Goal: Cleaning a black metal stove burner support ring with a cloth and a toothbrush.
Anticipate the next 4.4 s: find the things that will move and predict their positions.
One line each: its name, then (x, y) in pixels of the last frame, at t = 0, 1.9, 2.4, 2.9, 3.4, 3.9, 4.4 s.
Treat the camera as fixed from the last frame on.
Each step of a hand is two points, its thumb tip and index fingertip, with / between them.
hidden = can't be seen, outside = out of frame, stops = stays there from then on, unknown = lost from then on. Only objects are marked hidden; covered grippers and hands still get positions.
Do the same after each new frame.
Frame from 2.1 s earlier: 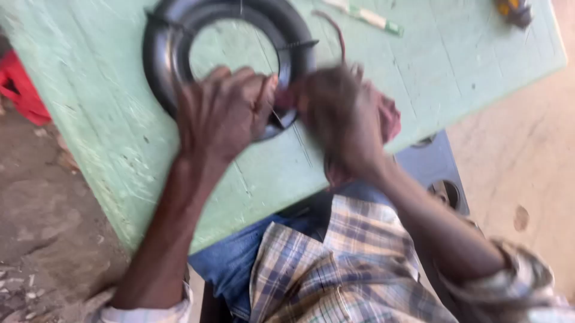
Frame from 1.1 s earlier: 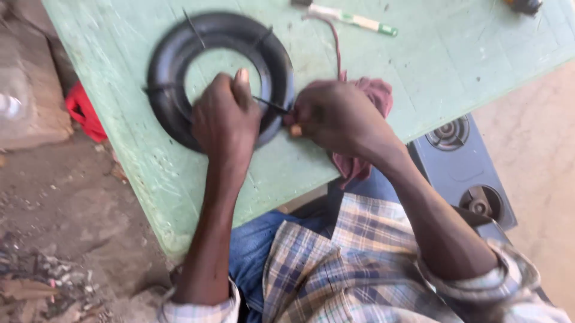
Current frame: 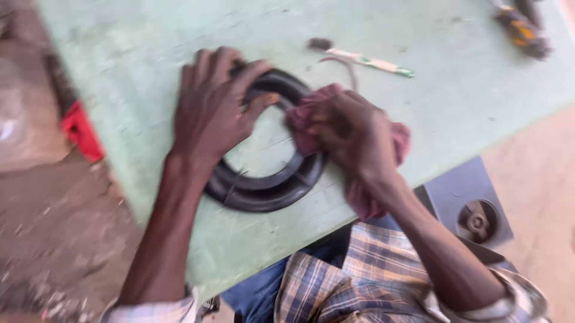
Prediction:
black metal burner support ring: (261, 139) (239, 125) (238, 129) (235, 128) (239, 119) (223, 119) (230, 127)
maroon cloth: (352, 139) (333, 156) (333, 151) (334, 156) (328, 165) (345, 160) (334, 168)
left hand: (276, 101)/(264, 68) (238, 81)/(224, 96) (231, 82)/(223, 92) (234, 84)/(230, 76) (239, 76)/(230, 55) (205, 77)/(196, 55) (206, 83)/(203, 61)
right hand: (313, 129)/(316, 116) (308, 137)/(273, 109) (323, 137)/(275, 114) (323, 161)/(287, 136) (314, 146)/(299, 127) (319, 111)/(322, 104) (268, 138)/(271, 136)

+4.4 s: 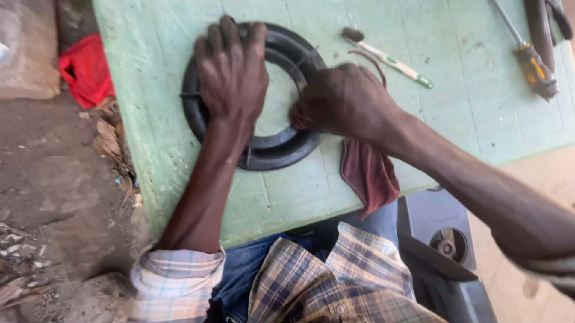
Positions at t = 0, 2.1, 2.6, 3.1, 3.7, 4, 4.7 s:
black metal burner support ring: (257, 95) (280, 103) (286, 103) (281, 102) (276, 100) (276, 89) (270, 96)
maroon cloth: (359, 153) (357, 146) (362, 148) (361, 146) (367, 151) (369, 137) (375, 146)
left hand: (244, 44)/(247, 20) (280, 56)/(293, 34) (270, 57)/(301, 38) unknown
right hand: (299, 110)/(303, 109) (287, 151)/(308, 90) (306, 123)/(325, 88) (308, 112)/(325, 83) (348, 107)/(350, 102) (354, 79)/(351, 72) (363, 146)/(349, 107)

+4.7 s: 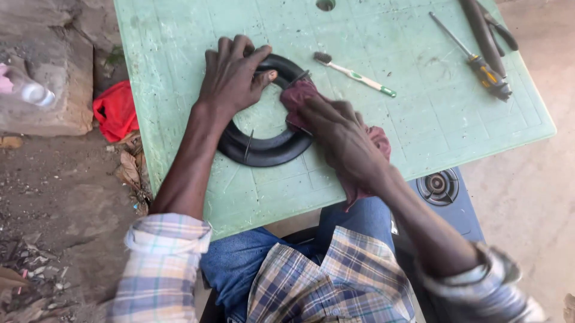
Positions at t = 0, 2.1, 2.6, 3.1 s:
black metal burner support ring: (259, 110) hidden (268, 125) hidden
maroon cloth: (340, 135) (330, 147) (344, 142) (347, 155)
right hand: (332, 136)/(314, 105) (323, 155)/(306, 120) (322, 124)/(289, 104) (331, 143)/(327, 130)

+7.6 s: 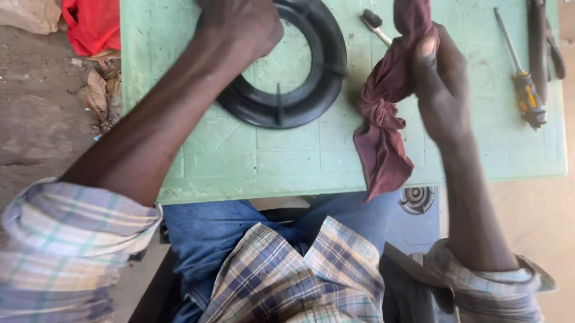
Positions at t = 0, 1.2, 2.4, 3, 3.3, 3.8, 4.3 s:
black metal burner support ring: (274, 56) (261, 47) (260, 51) (265, 60) (267, 51) (267, 57) (266, 49)
maroon cloth: (391, 99) (414, 109) (333, 86) (340, 93) (335, 102) (349, 81) (414, 77)
left hand: (269, 8)/(263, 10) outside (276, 1)/outside (271, 7)/outside (273, 5)/outside (276, 8)/outside outside
right hand: (427, 43)/(402, 44) (453, 91)/(443, 75) (329, 114)/(324, 85) (327, 112)/(314, 52) (333, 112)/(337, 78) (319, 100)/(322, 41) (446, 49)/(430, 35)

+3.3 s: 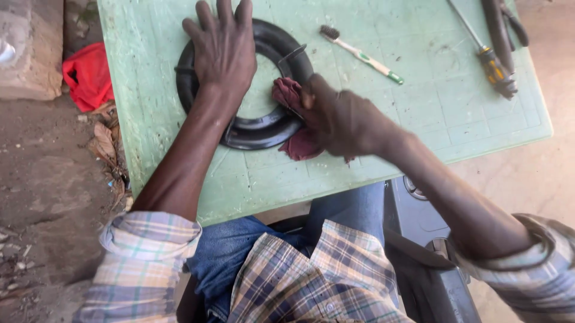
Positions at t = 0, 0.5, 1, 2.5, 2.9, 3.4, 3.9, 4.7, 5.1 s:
maroon cloth: (313, 121) (321, 101) (372, 92) (370, 112) (340, 113) (339, 120) (341, 140) (340, 119) (347, 130)
left hand: (242, 44)/(238, 5) (246, 45)/(243, 17) (241, 35)/(241, 15) (259, 44)/(249, 11) (288, 27)/(274, 19) (288, 26)/(269, 19) (283, 25)/(268, 19) (287, 32)/(266, 19) (285, 27)/(267, 24)
right hand: (313, 131)/(309, 100) (298, 121)/(289, 73) (393, 65)/(377, 54) (376, 80)/(361, 60) (307, 104)/(299, 87) (304, 112)/(299, 97) (327, 145)/(323, 134) (317, 114)/(305, 91) (305, 103)/(288, 74)

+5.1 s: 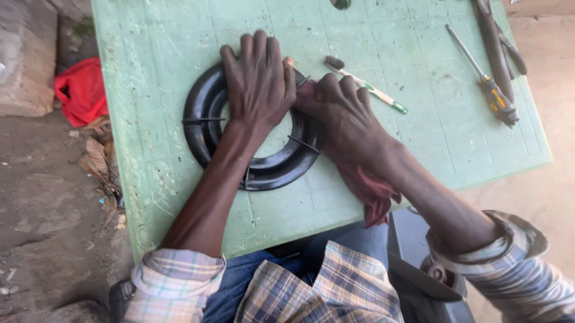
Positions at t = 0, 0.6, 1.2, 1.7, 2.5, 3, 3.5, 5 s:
black metal burner support ring: (255, 121) (250, 130) (256, 123) (259, 122) (260, 120) (254, 105) (253, 111) (251, 114)
maroon cloth: (352, 160) (342, 153) (348, 160) (349, 154) (365, 158) (362, 184) (329, 164) (329, 171)
left hand: (290, 57)/(272, 53) (283, 63)/(266, 55) (286, 66)/(267, 55) (288, 65)/(268, 54) (286, 56)/(267, 47) (277, 28)/(242, 7) (269, 54)/(253, 42) (264, 59)/(251, 41)
right hand: (310, 133)/(293, 104) (332, 147)/(296, 139) (325, 148)/(296, 132) (344, 149)/(310, 141) (372, 143)/(369, 138) (390, 162)/(398, 147) (282, 135)/(293, 110) (275, 168)/(294, 124)

